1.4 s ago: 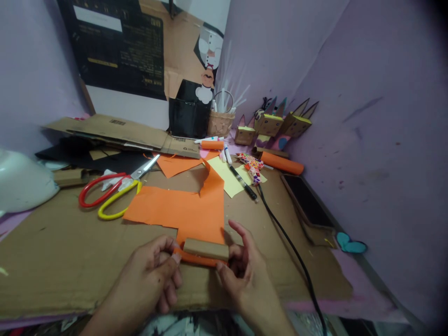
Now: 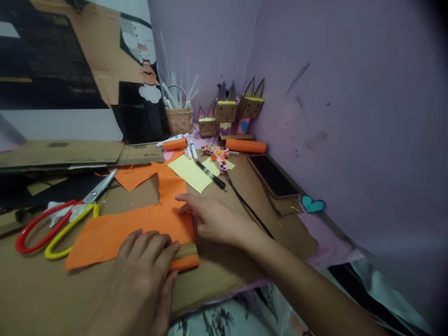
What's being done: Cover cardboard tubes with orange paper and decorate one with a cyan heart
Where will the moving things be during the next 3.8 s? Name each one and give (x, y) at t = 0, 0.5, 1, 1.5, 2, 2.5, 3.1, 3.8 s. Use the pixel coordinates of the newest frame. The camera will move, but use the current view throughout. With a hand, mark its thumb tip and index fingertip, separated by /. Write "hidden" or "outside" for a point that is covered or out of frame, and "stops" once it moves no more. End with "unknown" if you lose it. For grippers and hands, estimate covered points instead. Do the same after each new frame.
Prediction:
cardboard tube: (178, 251) (179, 243) (180, 242) (178, 241) (178, 244) (166, 248) (171, 249) (167, 249)
L-shaped orange paper sheet: (155, 224) (159, 216) (161, 214) (158, 213) (156, 213) (153, 218) (154, 230) (152, 225)
left hand: (171, 270)/(180, 248) (175, 257)/(181, 242) (173, 255)/(182, 241) (167, 249)/(183, 239) (165, 238)/(177, 235) (146, 260)/(145, 242) (162, 200)/(155, 193) (156, 195)/(154, 188)
right hand: (197, 219)/(174, 200) (187, 203)/(175, 199) (187, 205)/(177, 199) (187, 205)/(176, 200) (192, 249)/(182, 249) (185, 242)/(179, 246) (179, 259)/(169, 243) (173, 266)/(169, 246)

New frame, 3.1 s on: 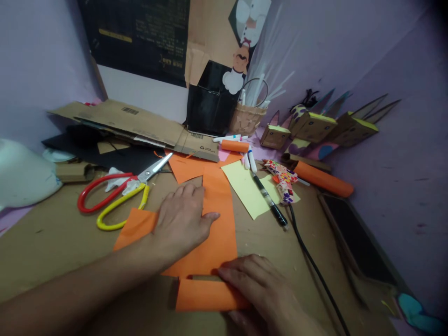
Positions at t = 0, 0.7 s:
left hand: (214, 209)/(206, 196) (209, 201)/(206, 190)
right hand: (226, 304)/(215, 273) (221, 317)/(215, 278)

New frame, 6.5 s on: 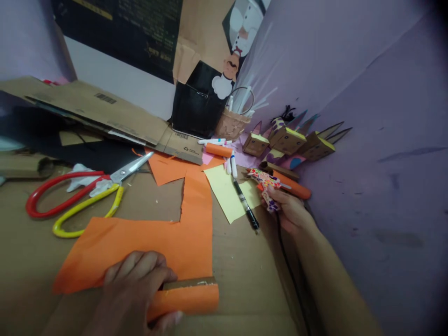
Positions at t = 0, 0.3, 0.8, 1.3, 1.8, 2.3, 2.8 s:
cardboard tube: hidden (184, 286) (185, 286) (188, 288) (192, 289) (193, 290) (190, 296)
L-shaped orange paper sheet: hidden (170, 244) (170, 243) (174, 243) (176, 246) (179, 248) (175, 249)
right hand: (264, 187)/(266, 190) (250, 239)/(257, 204) (206, 326)/(220, 246) (205, 316)/(220, 248) (207, 319)/(220, 253) (207, 326)/(215, 258) (212, 318)/(213, 268)

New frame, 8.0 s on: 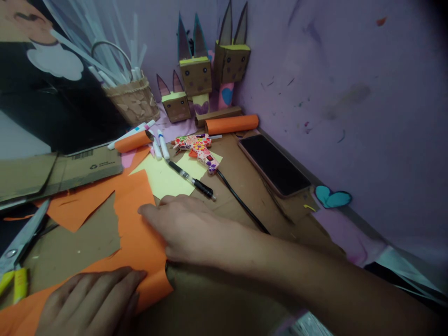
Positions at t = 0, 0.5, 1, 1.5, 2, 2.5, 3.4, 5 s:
cardboard tube: hidden hidden hidden (132, 296) (139, 289) (125, 303) outside outside
L-shaped orange paper sheet: (130, 257) (133, 245) (127, 246) (101, 281) (87, 298) (96, 286) (75, 316) outside
right hand: (171, 235)/(155, 228) (169, 235)/(155, 227) (167, 234)/(147, 226) (161, 292)/(137, 286) (163, 293)/(138, 279) outside/(126, 289) (134, 313)/(137, 256) (61, 315)/(94, 252)

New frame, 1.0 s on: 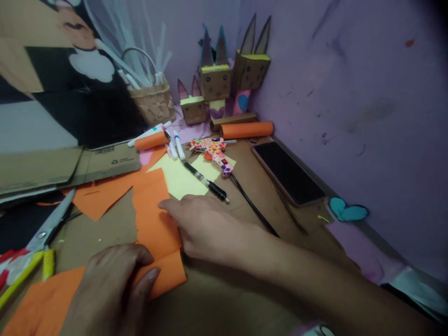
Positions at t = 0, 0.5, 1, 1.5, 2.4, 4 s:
cardboard tube: hidden (148, 287) (153, 281) (141, 292) (131, 323) outside
L-shaped orange paper sheet: (148, 238) (122, 268) (109, 283) (116, 273) (99, 298) (72, 314)
right hand: (183, 231)/(165, 221) (175, 285)/(153, 277) (177, 287)/(153, 272) outside/(141, 279) (156, 301)/(159, 248) (102, 292)/(121, 240)

